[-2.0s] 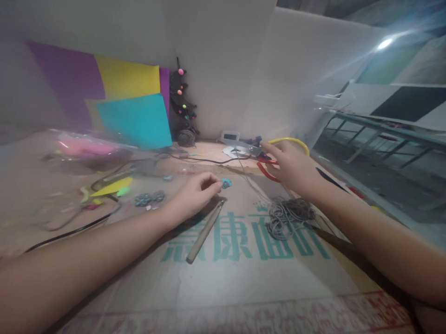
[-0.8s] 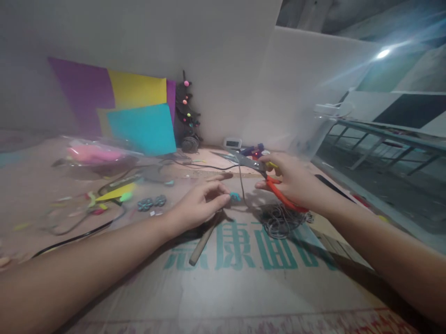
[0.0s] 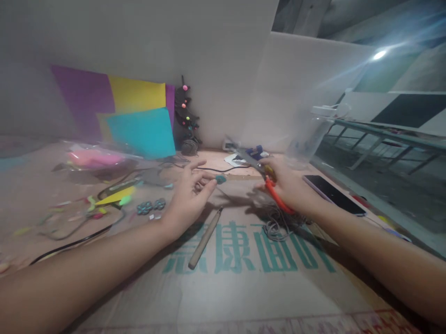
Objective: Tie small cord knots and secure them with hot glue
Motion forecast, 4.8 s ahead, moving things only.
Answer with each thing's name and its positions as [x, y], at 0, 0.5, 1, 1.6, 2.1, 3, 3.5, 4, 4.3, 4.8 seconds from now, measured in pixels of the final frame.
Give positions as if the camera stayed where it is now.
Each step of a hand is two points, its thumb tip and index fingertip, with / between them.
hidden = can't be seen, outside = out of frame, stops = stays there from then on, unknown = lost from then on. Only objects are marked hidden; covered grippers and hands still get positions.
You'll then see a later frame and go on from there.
scissors with yellow and orange handles: [263, 173] [255, 187] [254, 190] stops
tangled gray cord: [280, 223] [278, 231] stops
left hand: [215, 182]/[216, 184] [215, 182]/[219, 181] [216, 187]/[220, 186] stops
right hand: [254, 183]/[257, 164] [247, 200]/[250, 183] [246, 203]/[247, 185] [246, 203]/[247, 186] [246, 204]/[249, 191] [250, 203]/[253, 186] [250, 202]/[253, 186] [249, 203]/[251, 187] stops

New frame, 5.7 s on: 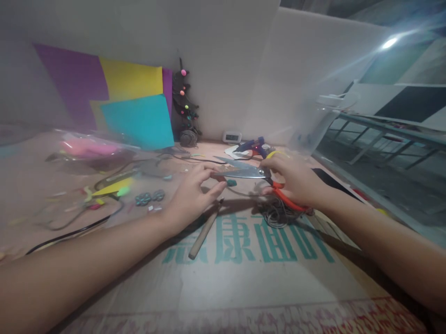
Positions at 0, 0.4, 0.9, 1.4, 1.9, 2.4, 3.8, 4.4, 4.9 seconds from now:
scissors with yellow and orange handles: [265, 174] [259, 179] [259, 181] [259, 181] [268, 161] [265, 173] [270, 176] stops
small teal flower-shaped button: [231, 183] hidden hidden hidden [226, 177] [225, 178] [232, 191] stops
tangled gray cord: [280, 215] [279, 215] [280, 216] [280, 216] [287, 209] [288, 210] [300, 203] stops
left hand: [224, 182]/[223, 182] [223, 184]/[223, 183] [223, 185]/[225, 181] [221, 185]/[225, 180] [221, 178]/[218, 183] [222, 177]/[218, 183] [230, 192]/[226, 198] [229, 195]/[225, 202] [229, 196]/[226, 203]
right hand: [259, 192]/[257, 169] [257, 197]/[254, 173] [257, 198]/[253, 173] [258, 195]/[252, 174] [268, 172]/[265, 157] [268, 172]/[265, 173] [235, 193]/[232, 195] [235, 193]/[236, 199] [234, 193]/[237, 198]

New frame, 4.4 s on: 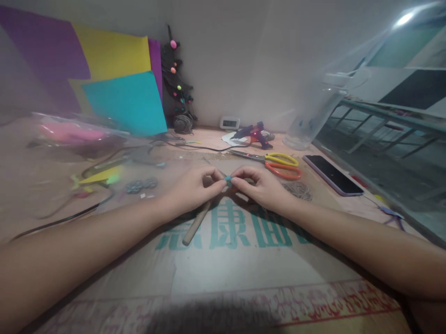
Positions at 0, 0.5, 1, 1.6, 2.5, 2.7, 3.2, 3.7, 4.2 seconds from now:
left hand: [225, 182]/[221, 189] [225, 183]/[222, 190] [223, 176]/[225, 181] [221, 171]/[221, 173] [215, 176]/[217, 175] [215, 176]/[217, 174] [211, 176]/[213, 171] [216, 173]/[218, 168] [227, 175]/[224, 183]

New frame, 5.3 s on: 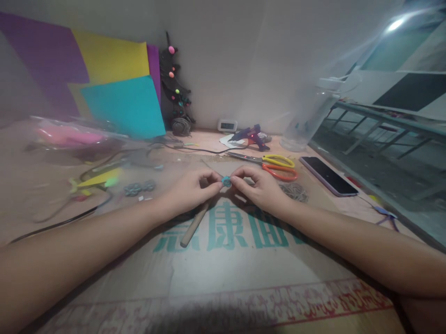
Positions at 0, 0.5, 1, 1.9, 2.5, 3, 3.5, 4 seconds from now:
left hand: [222, 185]/[221, 191] [221, 183]/[222, 187] [221, 187]/[220, 191] [220, 180]/[222, 185] [219, 186]/[220, 190] [222, 177]/[221, 180] [221, 179]/[221, 178] [224, 179]/[221, 185]

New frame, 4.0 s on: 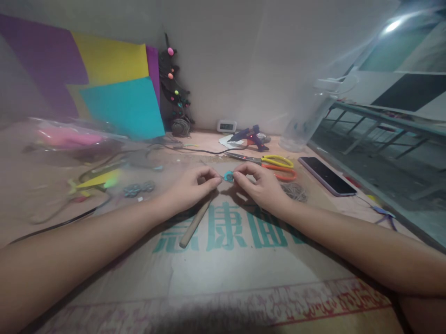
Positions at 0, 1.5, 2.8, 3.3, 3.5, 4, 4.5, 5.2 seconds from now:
small teal flower-shaped button: [229, 175] [212, 163] [223, 160] [212, 141] [207, 132] [189, 100] [194, 109] [225, 176]
tangled gray cord: [294, 192] [282, 196] [279, 197] [286, 190] [334, 162] [208, 134] [354, 165] [340, 165]
wooden-handled awl: [197, 220] [197, 220] [197, 220] [197, 220] [197, 220] [197, 220] [172, 182] hidden
left hand: [223, 179]/[220, 185] [210, 164]/[207, 171] [218, 161]/[213, 171] unknown
right hand: [234, 174]/[235, 181] [257, 148]/[255, 151] [227, 154]/[223, 153] [289, 135]/[279, 139] [323, 121]/[315, 126] [238, 178]/[230, 175] [195, 192]/[187, 186] [223, 191]/[218, 163]

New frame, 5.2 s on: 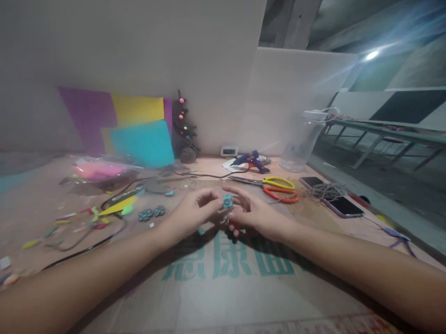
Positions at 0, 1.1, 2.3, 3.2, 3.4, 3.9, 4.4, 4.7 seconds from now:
small teal flower-shaped button: [228, 201] [229, 210] [229, 213] [228, 204] [230, 201] [228, 205] [226, 216] [231, 207]
tangled gray cord: [328, 191] [319, 195] stops
left hand: [226, 201]/[219, 209] [226, 211]/[225, 217] [221, 210]/[227, 208] [223, 202]/[221, 213] [220, 197]/[221, 209] [224, 202]/[221, 208] [228, 207]/[224, 216] [227, 206]/[225, 216]
right hand: [227, 216]/[221, 189] [235, 207]/[233, 212] [231, 213]/[233, 220] [233, 205]/[234, 210] [233, 204]/[236, 209] [232, 206]/[234, 210] [230, 213]/[230, 217] [232, 205]/[235, 212]

